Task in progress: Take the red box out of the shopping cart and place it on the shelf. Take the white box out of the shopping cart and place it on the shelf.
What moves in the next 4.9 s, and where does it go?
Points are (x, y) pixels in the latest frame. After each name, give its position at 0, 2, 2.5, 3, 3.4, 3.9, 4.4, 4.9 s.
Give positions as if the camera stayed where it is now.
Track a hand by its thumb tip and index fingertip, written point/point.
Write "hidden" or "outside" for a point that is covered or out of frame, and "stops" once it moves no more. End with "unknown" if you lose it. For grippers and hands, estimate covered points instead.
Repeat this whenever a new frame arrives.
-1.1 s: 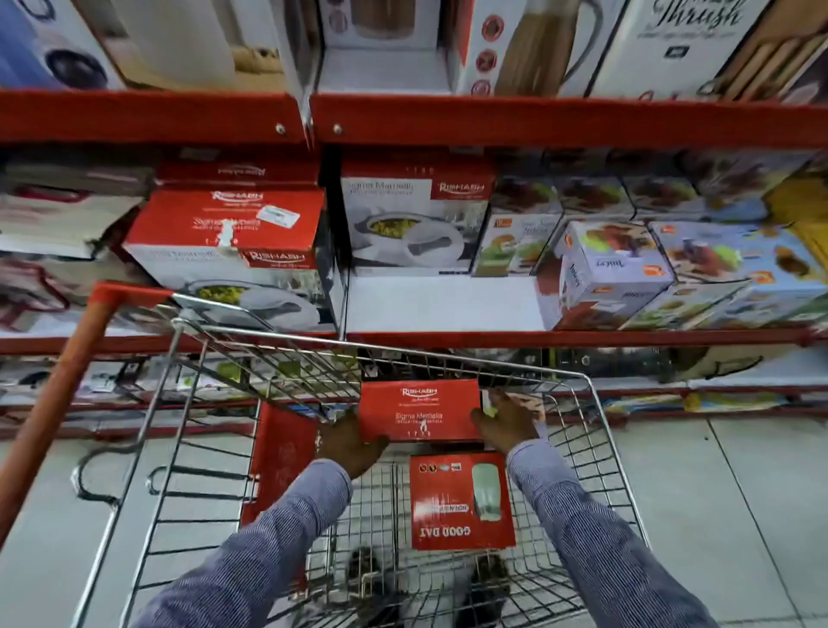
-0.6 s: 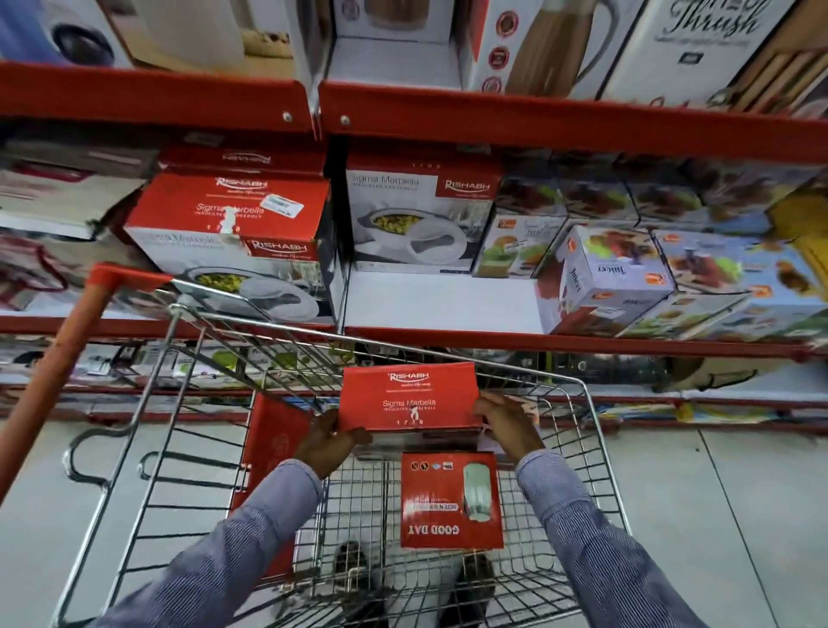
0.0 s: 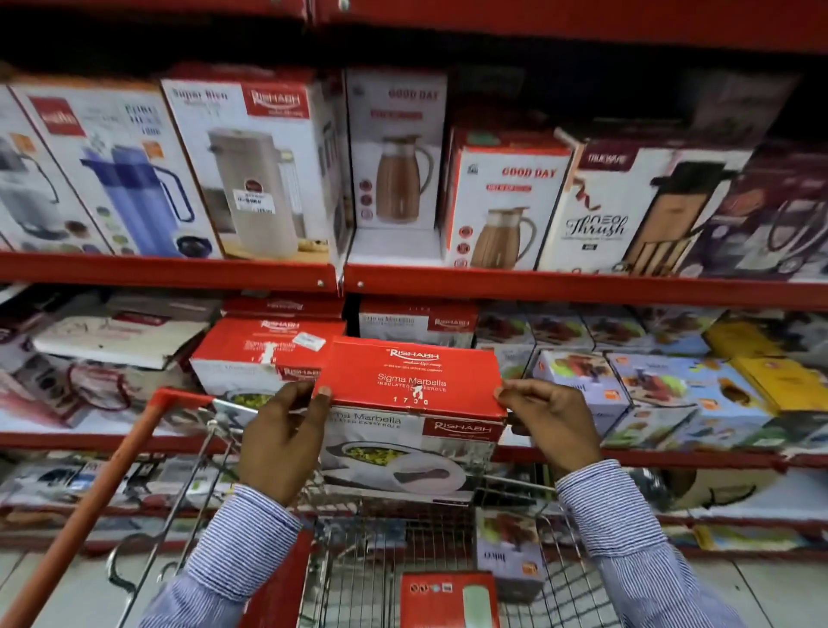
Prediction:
red Rishabh casserole box: (408, 421) (413, 368) stops
white juicer box: (508, 552) (512, 540) (516, 543) (544, 473) (535, 415) (513, 401) (509, 393) (515, 382)
left hand: (328, 386)/(327, 386) (487, 527)/(478, 523) (497, 553)/(499, 550) (549, 473)/(527, 470) (539, 442)/(521, 397) (499, 438)/(488, 388) (495, 403)/(497, 384) (491, 454)/(487, 413)
right hand: (497, 391)/(496, 387) (541, 529)/(537, 520) (556, 541)/(535, 542) (592, 475)/(584, 451) (592, 428)/(589, 394) (565, 412)/(561, 383) (554, 397)/(556, 372) (548, 445)/(536, 409)

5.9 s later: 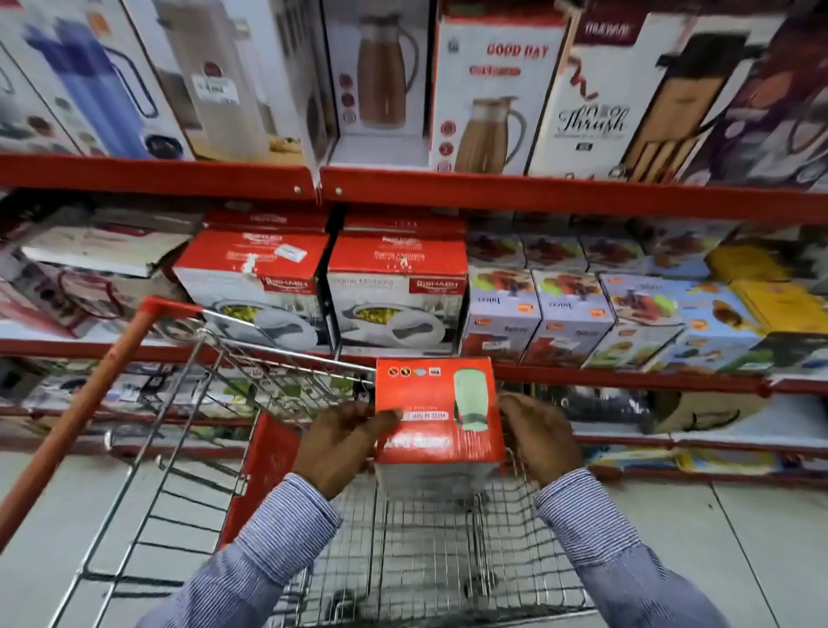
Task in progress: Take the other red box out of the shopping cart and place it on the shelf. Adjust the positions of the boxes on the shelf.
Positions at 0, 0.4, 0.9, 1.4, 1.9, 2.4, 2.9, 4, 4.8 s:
red and white Good Day flask box: (437, 425) (397, 273) (329, 28) (345, 3) (360, 33) (362, 46) (365, 54) stops
left hand: (399, 415)/(395, 421) (327, 223)/(332, 220) outside outside outside (349, 32)/outside (351, 53)/outside (339, 263)/(335, 250) (347, 275)/(335, 257)
right hand: (497, 396)/(482, 407) (480, 205)/(481, 185) outside outside outside outside outside (460, 259)/(467, 248) (468, 283)/(454, 280)

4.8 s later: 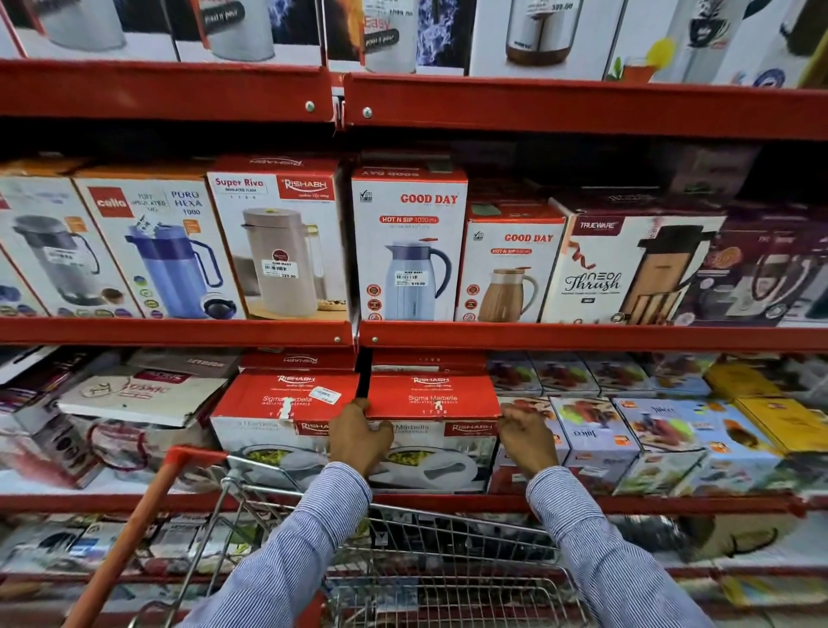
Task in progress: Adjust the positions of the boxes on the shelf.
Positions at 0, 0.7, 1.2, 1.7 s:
left hand: (387, 421)/(373, 401) (389, 421)/(374, 405) (511, 471)/(507, 466) (524, 477)/(517, 483)
right hand: (502, 423)/(487, 419) (504, 428)/(492, 421) (527, 453)/(524, 398) (535, 455)/(527, 405)

